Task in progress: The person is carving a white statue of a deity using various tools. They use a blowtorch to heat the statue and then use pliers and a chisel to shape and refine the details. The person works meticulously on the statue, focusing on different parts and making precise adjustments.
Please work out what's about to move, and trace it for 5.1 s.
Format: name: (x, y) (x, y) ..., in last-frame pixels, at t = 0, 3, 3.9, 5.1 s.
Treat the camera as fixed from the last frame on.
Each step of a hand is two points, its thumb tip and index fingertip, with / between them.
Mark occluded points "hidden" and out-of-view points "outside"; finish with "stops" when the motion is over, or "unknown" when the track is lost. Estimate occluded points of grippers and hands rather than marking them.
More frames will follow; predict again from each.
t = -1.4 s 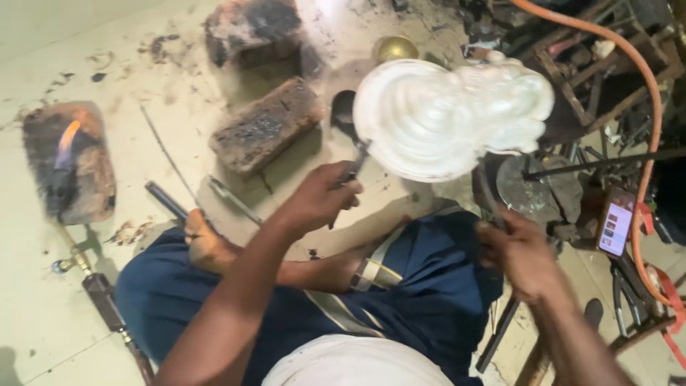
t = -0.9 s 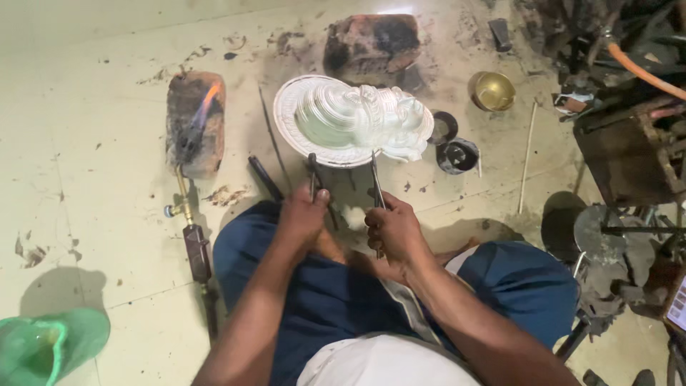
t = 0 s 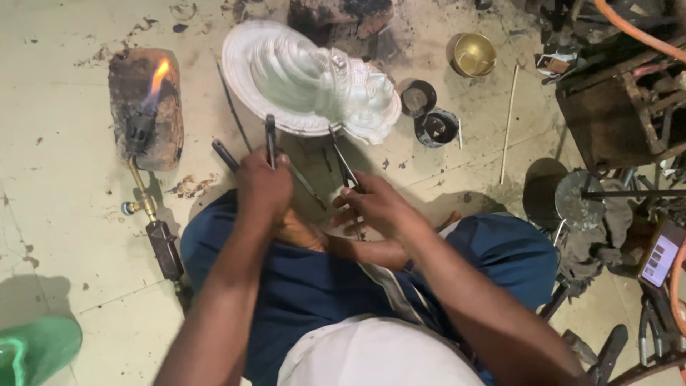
silver-white deity face statue: (311, 81) (362, 79) (334, 82) (325, 112)
dark round-jawed pincers: (271, 144) hidden (319, 171) (340, 194)
pointed steel pliers: (347, 174) (378, 110) hidden (394, 157)
left hand: (284, 153)/(283, 160) (266, 64)/(256, 77) (330, 179)/(332, 181) (351, 201)/(346, 212)
right hand: (344, 191)/(336, 188) (425, 133)/(388, 98) unknown

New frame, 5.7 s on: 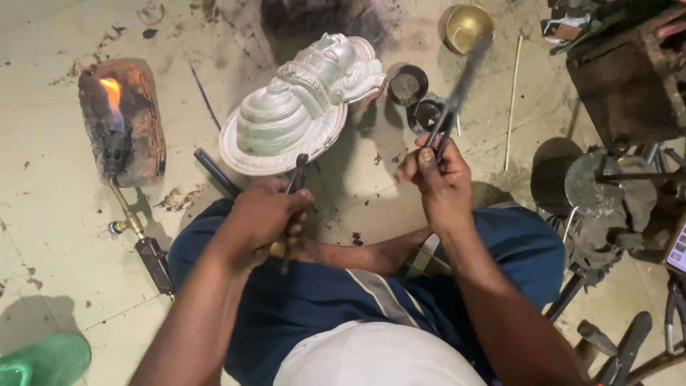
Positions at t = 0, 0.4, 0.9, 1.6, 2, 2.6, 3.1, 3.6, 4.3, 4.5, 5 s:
silver-white deity face statue: (300, 105) (350, 113) (326, 90) (317, 86) (312, 83) (361, 127) (337, 106) (327, 103) (335, 111) (348, 123) (356, 147)
dark round-jawed pincers: (295, 191) (308, 216) (277, 208) (260, 212) (261, 207) (362, 238) (329, 214) (321, 213) (330, 220) (335, 239) (322, 260)
pointed steel pliers: (450, 113) (413, 124) (410, 107) (400, 97) (417, 78) (506, 133) (456, 100) (465, 81) (507, 76) (489, 123) (481, 182)
left hand: (309, 194)/(307, 207) (314, 217)/(324, 230) (278, 204)/(302, 221) (259, 211)/(283, 223) (261, 206)/(284, 220) (376, 240)/(370, 265) (339, 219)/(350, 233) (330, 218)/(342, 231) (342, 225)/(348, 240) (344, 247)/(348, 261) (333, 271)/(339, 281)
right hand: (423, 154)/(416, 148) (411, 145)/(408, 143) (403, 124)/(401, 124) (396, 110)/(397, 109) (413, 106)/(415, 99) (468, 157)/(465, 153) (443, 111)/(444, 105) (446, 98)/(449, 89) (471, 109)/(469, 90) (487, 133)/(476, 119) (468, 204)/(462, 184)

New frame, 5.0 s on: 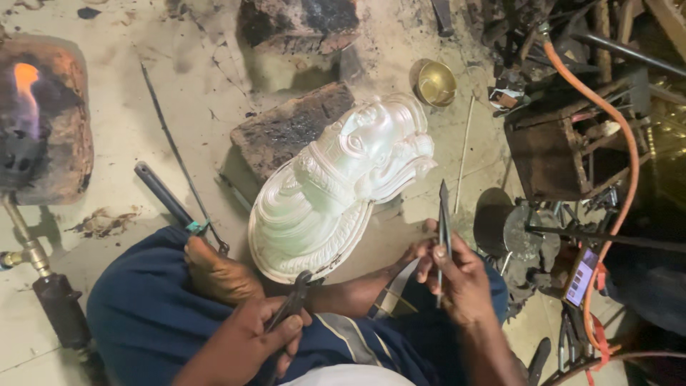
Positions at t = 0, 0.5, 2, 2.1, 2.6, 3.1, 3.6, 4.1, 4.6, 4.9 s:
silver-white deity face statue: (334, 188) (324, 178) (331, 183) (330, 184) (326, 184) (327, 186) (372, 173) (352, 204) (327, 215) (320, 207)
dark round-jawed pincers: (289, 308) (263, 302) (278, 302) (274, 303) (266, 303) (262, 304) (294, 312) (272, 335) (247, 354) (243, 354)
pointed steel pliers: (444, 231) (420, 204) (421, 206) (422, 204) (423, 205) (425, 205) (489, 222) hidden hidden hidden
left hand: (303, 322)/(307, 331) (272, 320)/(280, 327) (285, 322)/(291, 329) (282, 321)/(288, 329) (271, 322)/(279, 329) (267, 321)/(275, 329) (290, 328)/(292, 323) (284, 336)/(278, 324) (273, 364)/(268, 347) (262, 378)/(258, 359)
right hand: (432, 251)/(425, 230) (426, 223)/(428, 193) (417, 219)/(419, 198) (420, 222)/(418, 197) (437, 233)/(414, 197) (441, 235)/(412, 204) (474, 238)/(470, 207) (460, 243)/(467, 229) (424, 234)/(431, 220) (417, 250)/(422, 237)

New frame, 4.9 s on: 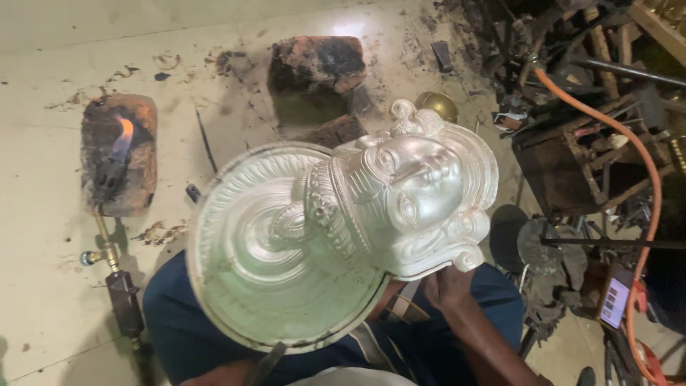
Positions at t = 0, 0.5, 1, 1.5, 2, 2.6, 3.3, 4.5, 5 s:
silver-white deity face statue: (338, 223) (351, 229) (347, 229) (338, 218) (364, 207) (368, 208) (369, 210) (344, 220) (345, 223)
dark round-jawed pincers: (268, 365) (302, 367) (311, 355) (318, 333) (345, 325) (356, 335) (356, 333) hidden hidden
pointed steel pliers: hidden (423, 274) (411, 262) (408, 245) (434, 241) (432, 239) (431, 241) (450, 259) (449, 261)
left hand: outside/(282, 372) outside/(298, 371) (317, 376)/(315, 374) (325, 354)/(324, 364) (350, 350)/(346, 340) (361, 356)/(352, 345) (363, 354)/(353, 346) unknown
right hand: (426, 258)/(429, 244) (415, 273)/(417, 254) (403, 265)/(413, 234) (397, 253)/(403, 225) (429, 254)/(427, 231) (424, 257)/(440, 215) (426, 249)/(424, 233) (437, 266)/(433, 251) (437, 265)/(446, 240)

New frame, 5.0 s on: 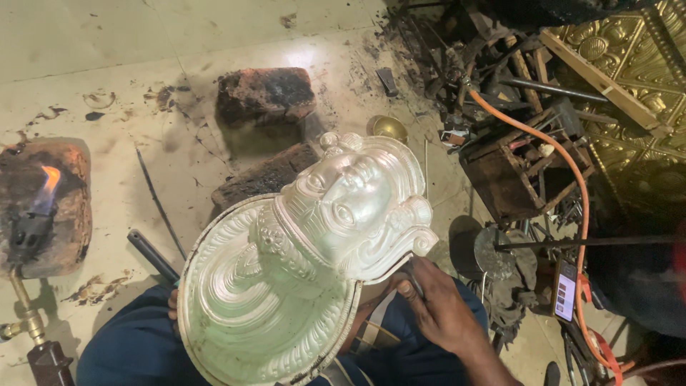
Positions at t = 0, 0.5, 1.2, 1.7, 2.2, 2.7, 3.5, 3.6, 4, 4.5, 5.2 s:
silver-white deity face statue: (305, 255) (303, 260) (305, 279) (273, 254) (250, 190) (276, 165) (266, 176) (268, 178) (262, 181) (283, 176) (292, 182)
dark round-jawed pincers: hidden hidden outside outside (153, 310) (191, 218) (181, 226) (182, 225) (181, 219) (201, 176) (201, 158)
pointed steel pliers: (413, 282) (417, 286) (421, 313) (414, 305) (419, 296) (428, 298) (433, 293) stops
right hand: (402, 287)/(408, 261) (402, 296)/(397, 281) (404, 333)/(401, 317) (405, 319)/(397, 290) (417, 298)/(403, 296) (420, 299)/(407, 286) (428, 297)/(413, 288) (428, 298)/(413, 288) (431, 300)/(414, 292) (428, 303)/(413, 292) (427, 306)/(413, 293)

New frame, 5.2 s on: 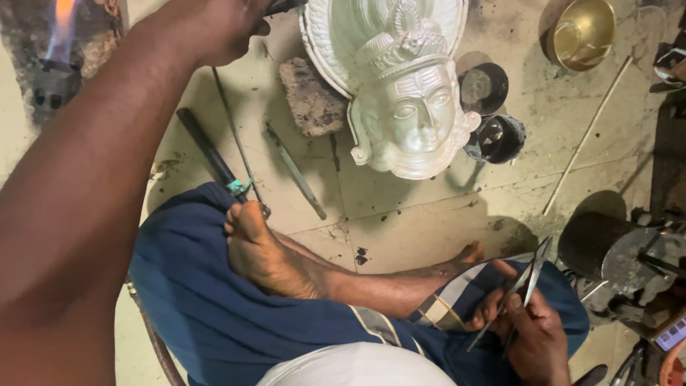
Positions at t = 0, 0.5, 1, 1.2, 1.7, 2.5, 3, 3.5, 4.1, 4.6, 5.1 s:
silver-white deity face statue: (394, 75) (383, 86) stops
dark round-jawed pincers: (279, 6) (228, 63) (276, 156) (270, 149) (319, 186) (393, 201) (400, 198) (408, 199) (408, 199) (402, 214) (385, 231)
pointed steel pliers: (525, 283) (525, 284) (527, 285) (527, 283) (520, 282) (520, 281) (523, 279) (526, 279) (520, 276) (514, 277) (515, 313)
left hand: (241, 34)/(270, 5) (244, 92)/(243, 71) (279, 170)/(282, 149) (273, 165)/(275, 149) (292, 180)/(301, 180) (402, 211)/(402, 197) (407, 221)/(406, 208) (419, 227)/(420, 215) (418, 225)/(416, 217) (382, 216)/(375, 207) (331, 270)/(325, 269)
right hand: (511, 295)/(496, 267) (514, 292)/(499, 264) (517, 290)/(503, 262) (516, 288)/(504, 260) (512, 289)/(502, 259) (507, 291)/(497, 259) (508, 288)/(501, 258) (514, 290)/(506, 259) (511, 289)/(502, 254) (500, 285)/(497, 249) (493, 319)/(500, 284)

